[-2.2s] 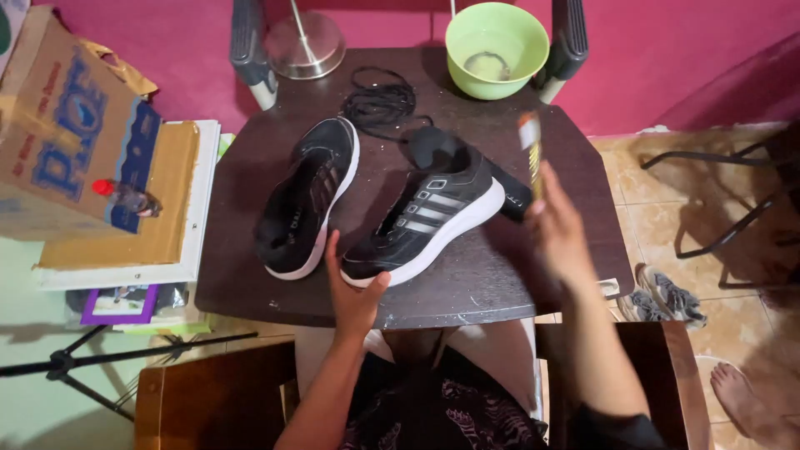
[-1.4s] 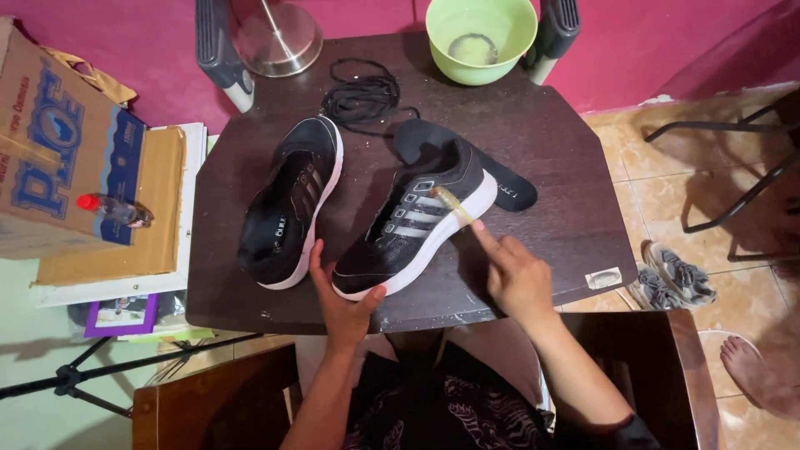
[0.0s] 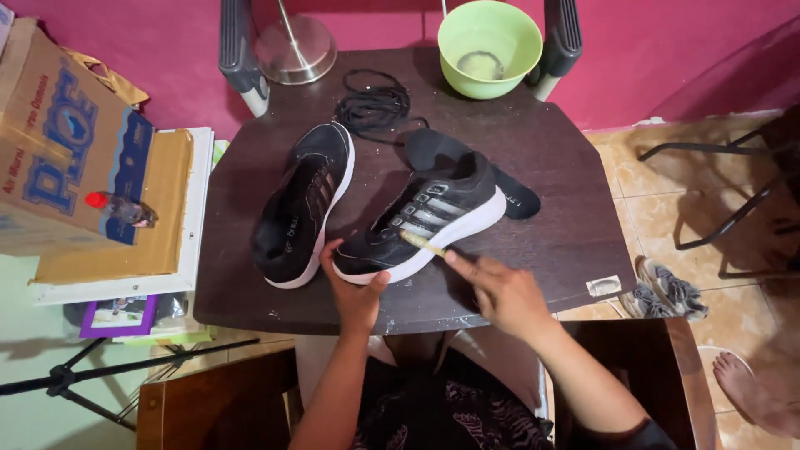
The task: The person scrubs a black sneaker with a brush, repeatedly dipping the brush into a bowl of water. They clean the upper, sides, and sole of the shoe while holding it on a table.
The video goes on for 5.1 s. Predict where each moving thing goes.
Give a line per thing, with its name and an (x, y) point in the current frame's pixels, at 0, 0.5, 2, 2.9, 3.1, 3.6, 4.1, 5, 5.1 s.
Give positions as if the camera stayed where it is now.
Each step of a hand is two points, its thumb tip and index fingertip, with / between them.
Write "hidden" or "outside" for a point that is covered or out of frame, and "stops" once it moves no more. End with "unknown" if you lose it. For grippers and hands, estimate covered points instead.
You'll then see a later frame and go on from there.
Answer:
black sneaker with white sole: (422, 221) (427, 216) (423, 204) (423, 209) (424, 207) (418, 199) (415, 196) (424, 208) (424, 209)
yellow toothbrush: (438, 250) (471, 219) (449, 215) (431, 222) (477, 199) (480, 195) (453, 229) (465, 202) (473, 197)
left hand: (398, 271)/(346, 242) (393, 255)/(357, 235) (394, 256)/(348, 207) (397, 262)/(353, 215) (392, 258)/(350, 213) (382, 253)/(345, 211) (377, 250)/(340, 212) (403, 266)/(353, 223) (402, 266)/(357, 223)
right hand: (479, 284)/(450, 261) (501, 263)/(481, 234) (474, 261)/(455, 230) (459, 270)/(441, 240) (487, 247)/(480, 212) (497, 247)/(488, 215) (480, 280)/(462, 241) (480, 251)/(469, 218) (482, 252)/(474, 217)

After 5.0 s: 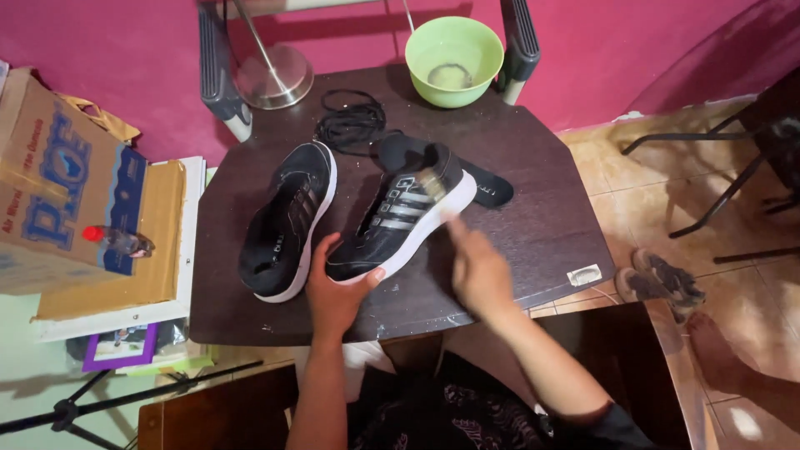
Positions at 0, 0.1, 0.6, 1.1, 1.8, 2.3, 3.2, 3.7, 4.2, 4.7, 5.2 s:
yellow toothbrush: (444, 206) (450, 201) (466, 192) (465, 192) (443, 217) (450, 215) (462, 212) (426, 226) (425, 223) (416, 233) (411, 249)
right hand: (463, 252)/(449, 221) (465, 253)/(453, 219) (484, 239)/(472, 206) (482, 239)/(472, 203) (465, 266)/(452, 233) (468, 268)/(456, 232) (476, 265)/(470, 229) (452, 272)/(436, 240) (455, 273)/(438, 244) (440, 276)/(430, 261) (437, 291)/(431, 279)

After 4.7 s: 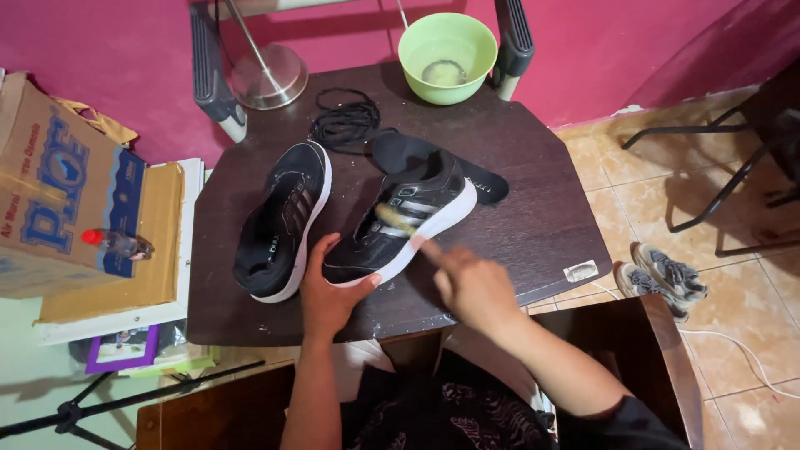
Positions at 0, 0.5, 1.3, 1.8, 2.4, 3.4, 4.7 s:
yellow toothbrush: (410, 231) (405, 247) (441, 212) (457, 203) (430, 223) (461, 70) (467, 75)
left hand: (381, 278)/(337, 234) (382, 279)/(339, 235) (372, 270)/(333, 227) (367, 267)/(330, 226) (366, 263)/(328, 223) (370, 287)/(329, 247) (367, 287)/(326, 246)
right hand: (435, 274)/(425, 260) (432, 289)/(425, 277) (464, 256)/(448, 230) (475, 247)/(464, 214) (453, 265)/(437, 235) (479, 78)/(486, 72) (476, 89)/(472, 74)

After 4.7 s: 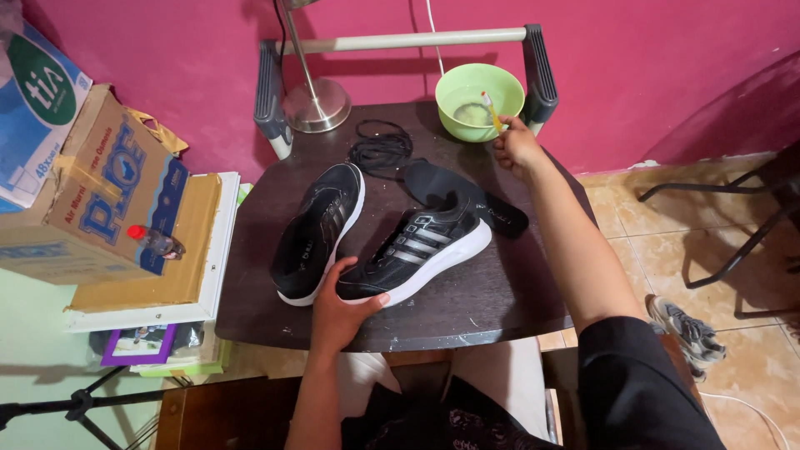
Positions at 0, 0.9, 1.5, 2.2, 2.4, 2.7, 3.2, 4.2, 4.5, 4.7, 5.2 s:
black sneaker with white sole: (418, 250) (413, 252) (415, 250) (417, 253) (418, 252) (419, 253) (415, 250) (413, 251) (396, 261) (403, 261) (407, 274)
yellow toothbrush: (495, 119) (477, 235) (419, 269) (444, 260) (409, 281) (408, 280) (459, 246) (439, 269) (445, 261) (451, 259) (479, 232)
left hand: (391, 299)/(356, 258) (384, 289)/(353, 255) (386, 290)/(353, 253) (389, 300)/(356, 259) (392, 302)/(357, 261) (394, 304)/(358, 266) (385, 295)/(356, 261) (381, 291)/(354, 260) (358, 306)/(340, 280) (367, 314)/(347, 280) (445, 274)/(419, 238)
right hand: (502, 131)/(500, 118) (489, 286)/(484, 247) (447, 314)/(429, 285) (464, 299)/(457, 295) (440, 327)/(419, 294) (443, 323)/(422, 295) (478, 291)/(465, 265) (472, 308)/(455, 283) (481, 294)/(457, 271) (484, 288)/(461, 273) (500, 254)/(488, 247)

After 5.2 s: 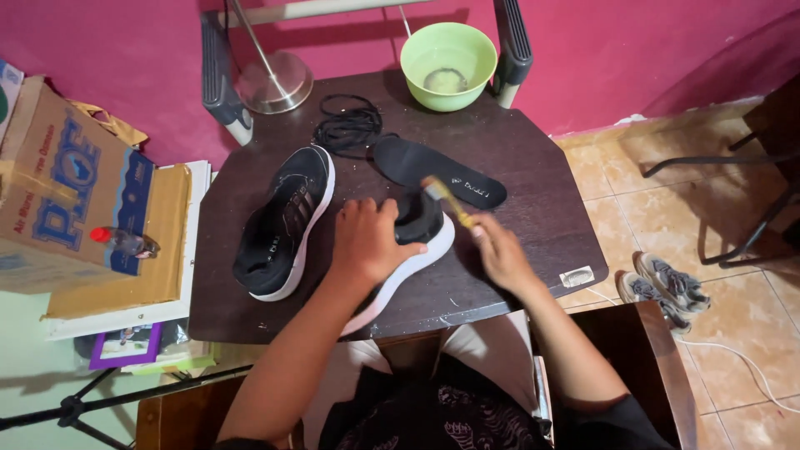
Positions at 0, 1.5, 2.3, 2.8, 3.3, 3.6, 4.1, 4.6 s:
yellow toothbrush: (455, 207) (426, 254) (455, 227) (463, 235) (459, 221) (453, 218) (452, 229) (438, 250)
left hand: (421, 255)/(391, 220) (400, 255)/(396, 235) (400, 245)/(398, 216) stops
right hand: (477, 229)/(465, 223) (448, 266)/(442, 272) (476, 234)/(471, 240) (479, 229)/(474, 231) (474, 216)/(473, 214) (473, 223)/(467, 225) (464, 245)/(456, 253) (455, 265)/(453, 276)

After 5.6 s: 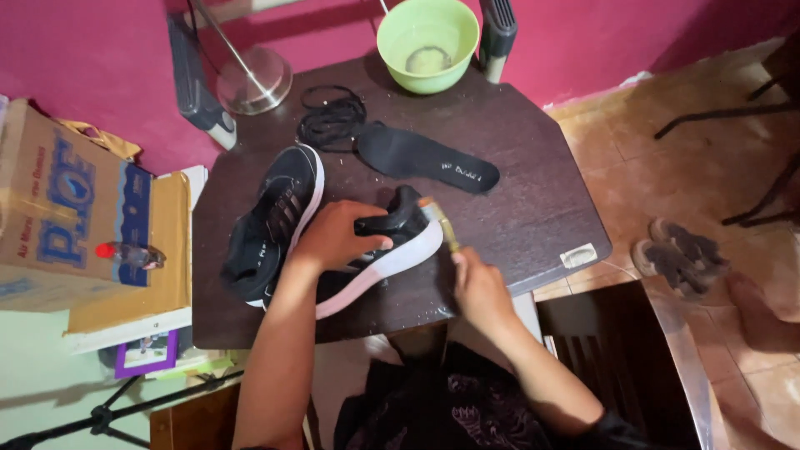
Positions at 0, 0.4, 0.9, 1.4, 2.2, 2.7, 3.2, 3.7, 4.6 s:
yellow toothbrush: (448, 231) (440, 249) (439, 248) (442, 232) (437, 218) (429, 223) (448, 212) (454, 228) (465, 241)
right hand: (457, 257)/(455, 270) (455, 275)/(457, 286) (450, 276)/(449, 288) (456, 261)/(453, 271) (454, 240)/(459, 237) (446, 244)/(447, 234) (463, 235)/(458, 229) (469, 255)/(464, 250) (482, 268)/(476, 261)

